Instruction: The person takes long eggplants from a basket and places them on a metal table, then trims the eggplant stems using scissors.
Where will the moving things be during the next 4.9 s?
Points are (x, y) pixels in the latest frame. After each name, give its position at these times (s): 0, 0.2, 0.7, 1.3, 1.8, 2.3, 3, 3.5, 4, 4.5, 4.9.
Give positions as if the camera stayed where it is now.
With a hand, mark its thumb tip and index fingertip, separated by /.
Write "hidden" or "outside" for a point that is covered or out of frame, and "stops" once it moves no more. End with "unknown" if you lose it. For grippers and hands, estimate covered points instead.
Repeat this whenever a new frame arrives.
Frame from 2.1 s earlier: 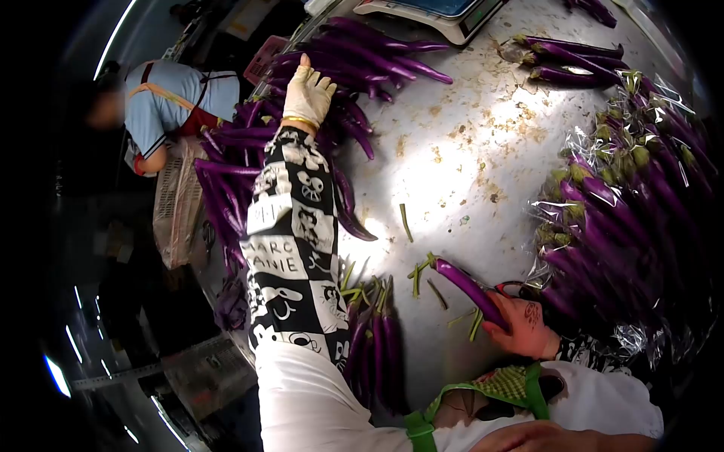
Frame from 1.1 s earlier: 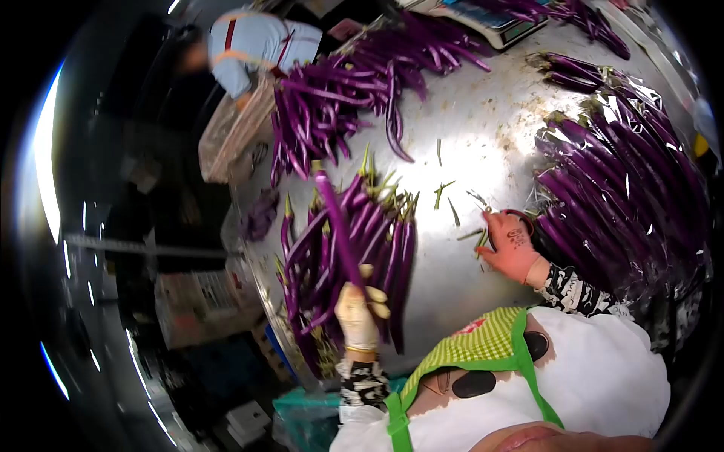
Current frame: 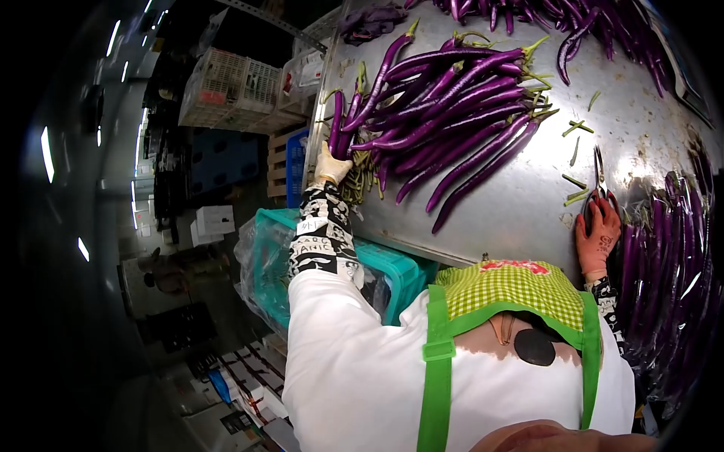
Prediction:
slender purple eggplant: (336, 127) (338, 122) (320, 122) (330, 104) (328, 118) stops
long curved purple eggplant: (377, 86) (377, 86) (377, 86) (377, 86) (376, 73) (341, 85) (392, 154) (443, 176) (457, 183) (513, 204) (491, 208)
left hand: (350, 163)/(322, 143) (350, 163)/(334, 143) (326, 157)/(311, 134) (311, 127)/(305, 123) (378, 81)/(372, 78) (333, 74)/(357, 66) (383, 166)/(405, 138) (434, 200)/(442, 169) (448, 208)/(454, 184) (480, 247)/(482, 198) (454, 239)/(463, 212)
right hand: (583, 219)/(593, 202) (583, 218)/(593, 201) (584, 219)/(594, 202) (584, 219)/(594, 202) (585, 219)/(595, 202) (585, 218)/(594, 202) (594, 220)/(605, 202) (596, 222)/(610, 203) (595, 219)/(610, 200) (590, 176)/(572, 165) (593, 183)/(576, 169)

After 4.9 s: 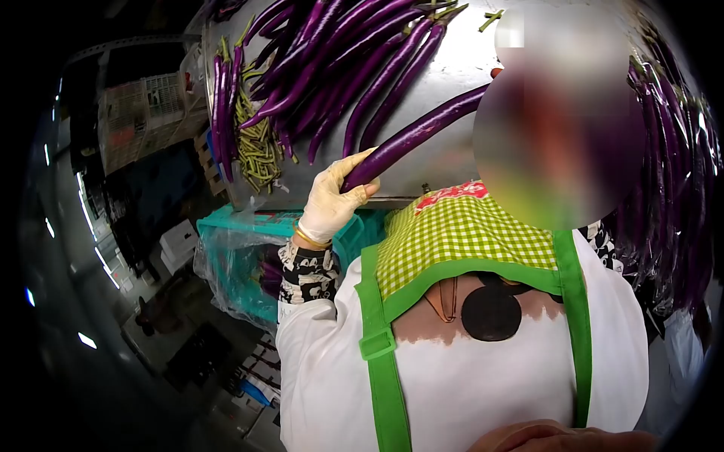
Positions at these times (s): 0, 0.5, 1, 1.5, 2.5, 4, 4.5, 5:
red and black scissors: (545, 81) (545, 81) (545, 81) (540, 67) (528, 124) (509, 93) (520, 108) (521, 108)
long curved purple eggplant: (416, 133) (404, 141) (418, 123) (438, 118) (444, 125) (451, 115) stops
long dark purple eggplant: (402, 87) (402, 87) (402, 87) (402, 87) (402, 87) (432, 101) (445, 119) (446, 97)
long purple eggplant: (378, 87) (378, 87) (378, 87) (378, 87) (378, 87) (378, 87) (378, 87) (397, 77)
left hand: (375, 188)/(376, 153) (377, 189)/(362, 140) (407, 156)/(400, 123) (424, 147)/(417, 113) (427, 162)/(425, 126) (410, 133)/(410, 106) (430, 151)/(425, 123) (392, 96)/(390, 62)
right hand: (533, 77)/(506, 64) (511, 88)/(491, 77) (539, 117)/(556, 90) (554, 121)/(567, 91) (526, 138)/(522, 125) (510, 113)/(498, 101) (526, 129)/(514, 121) (528, 123)/(522, 117)

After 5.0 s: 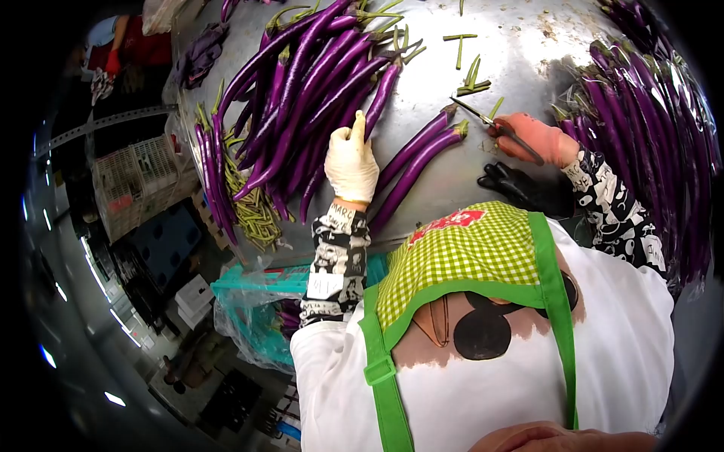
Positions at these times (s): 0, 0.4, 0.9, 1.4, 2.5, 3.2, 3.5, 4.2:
red and black scissors: (493, 125) (486, 111) (482, 113) (479, 104) (483, 111) (485, 103) (486, 103) (478, 110)
long purple eggplant: (369, 122) (385, 153) (393, 155) (382, 156) (382, 156) hidden hidden hidden
long dark purple eggplant: (334, 102) (334, 102) (334, 102) (349, 105) (419, 137) stops
long purple eggplant: hidden (336, 150) (336, 150) hidden (345, 128) (382, 137) (384, 132) (391, 138)
left hand: (367, 144)/(359, 113) (377, 172)/(378, 141) (382, 172)/(384, 144) (339, 120)/(332, 98) (358, 133)/(337, 113) (388, 145)/(382, 128) (391, 137)/(381, 123) (399, 138)/(392, 123)
right hand: (501, 141)/(495, 136) (497, 135)/(493, 132) (490, 129)/(492, 124) (484, 130)/(474, 122) (487, 127)/(483, 123) (492, 122)/(482, 104) (493, 125)/(486, 106) (482, 127)/(478, 105)

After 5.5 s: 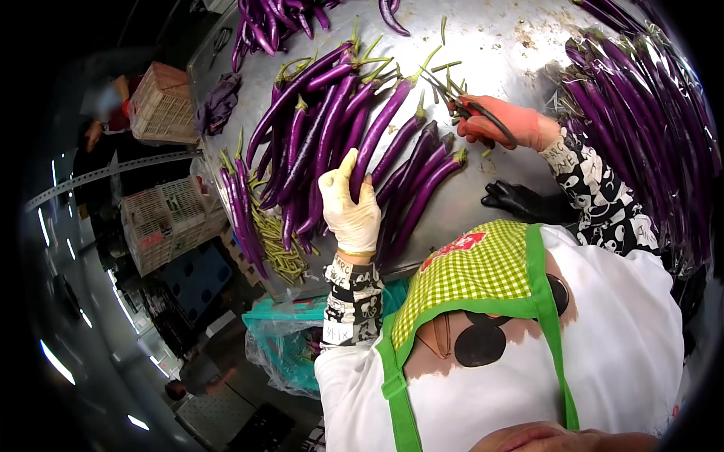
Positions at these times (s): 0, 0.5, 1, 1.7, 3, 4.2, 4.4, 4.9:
red and black scissors: (459, 104) (474, 121) (482, 122) (482, 120) (471, 123) (471, 123) (466, 121) (473, 135)
long purple eggplant: (372, 138) (397, 170) (390, 157) stops
long purple eggplant: (328, 136) (328, 136) (328, 136) (331, 127) (406, 165) hidden hidden hidden
long purple eggplant: hidden hidden hidden (355, 104) (355, 104) (364, 129) (374, 131) (370, 157)
left hand: (365, 178)/(352, 152) (393, 202)/(383, 177) (388, 150)/(370, 133) (338, 144)/(321, 128) (400, 189)/(392, 175) (362, 146)/(359, 107) (373, 148)/(374, 110) (357, 180)/(349, 153)
right hand: (459, 129)/(453, 115) (481, 141)/(473, 135) (488, 145)/(477, 132) (484, 137)/(478, 120) (476, 140)/(466, 142) (472, 151)/(462, 130) (469, 148)/(463, 137) (473, 150)/(471, 136)

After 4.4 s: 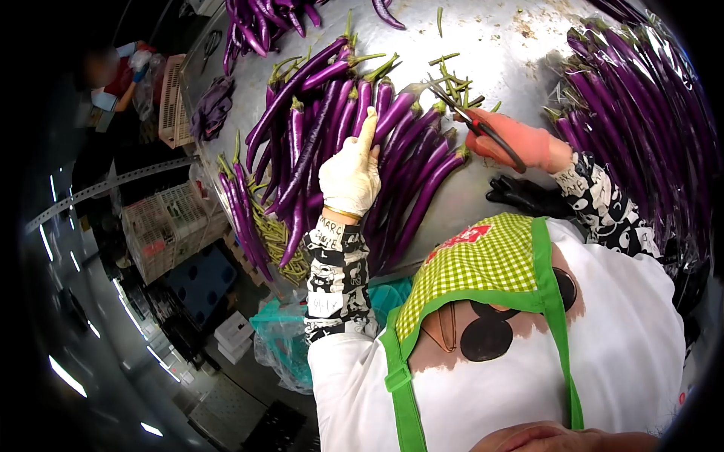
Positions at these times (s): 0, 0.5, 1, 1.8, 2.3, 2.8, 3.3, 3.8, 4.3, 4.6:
red and black scissors: (468, 120) (475, 132) (510, 112) (491, 145) (475, 145) (492, 129) (487, 133) (460, 155) (455, 148) (460, 146)
long purple eggplant: (374, 133) (371, 158) (397, 178) (371, 194) (393, 201) (408, 153) stops
long thick purple eggplant: (296, 144) (296, 144) (296, 144) (296, 144) (296, 144) (296, 144) (313, 165) (341, 196) (370, 200) (367, 203)
left hand: (375, 150)/(373, 111) (359, 181)/(350, 154) (397, 201)/(383, 175) (361, 194)/(383, 182) (392, 218)/(402, 191) (386, 180)/(372, 153) (322, 155)/(322, 150) (363, 185)/(356, 166) (389, 188)/(380, 162) (397, 186)/(379, 162)
right hand: (472, 147)/(466, 135) (476, 148)/(473, 133) (504, 118)/(508, 108) (490, 174)/(479, 148) (472, 170)/(464, 148) (491, 144)/(491, 125) (488, 154)/(485, 129) (462, 188)/(444, 155) (455, 183)/(437, 150) (462, 181)/(440, 145)

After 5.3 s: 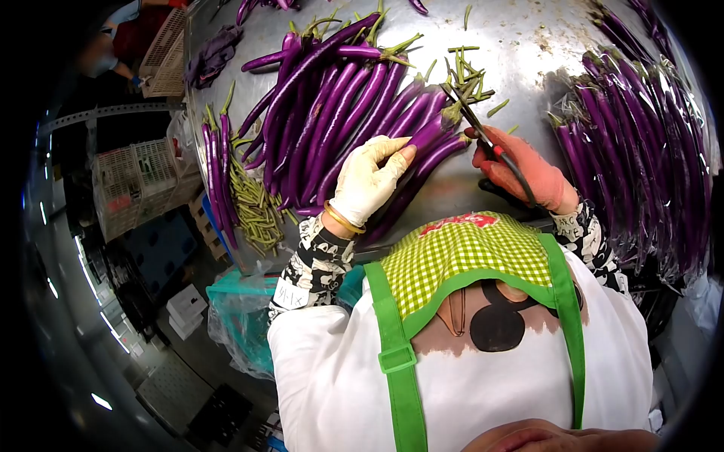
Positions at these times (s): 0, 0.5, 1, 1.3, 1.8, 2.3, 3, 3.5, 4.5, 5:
red and black scissors: (486, 140) (485, 142) (489, 149) (496, 160) (495, 177) (500, 162) (500, 149) stops
long thick purple eggplant: (402, 155) (402, 159) (404, 162) (407, 171) (418, 186) (435, 161) (424, 147) (425, 142) (417, 143) (401, 158)
left hand: (412, 153)/(408, 148) (411, 158)/(408, 151) (422, 158)/(413, 160) (417, 194)/(418, 150) (399, 216)/(409, 179) (423, 194)/(424, 154) (416, 170)/(418, 135) (417, 167)/(423, 130) (415, 165)/(394, 114) (392, 179)/(385, 149)
right hand: (485, 171)/(469, 135) (485, 175)/(470, 141) (487, 180)/(474, 142) (493, 188)/(474, 161) (493, 207)/(470, 181) (496, 195)/(474, 161) (503, 186)/(481, 147) (504, 185)/(484, 150) (500, 182)/(481, 149) (496, 169)/(484, 142)

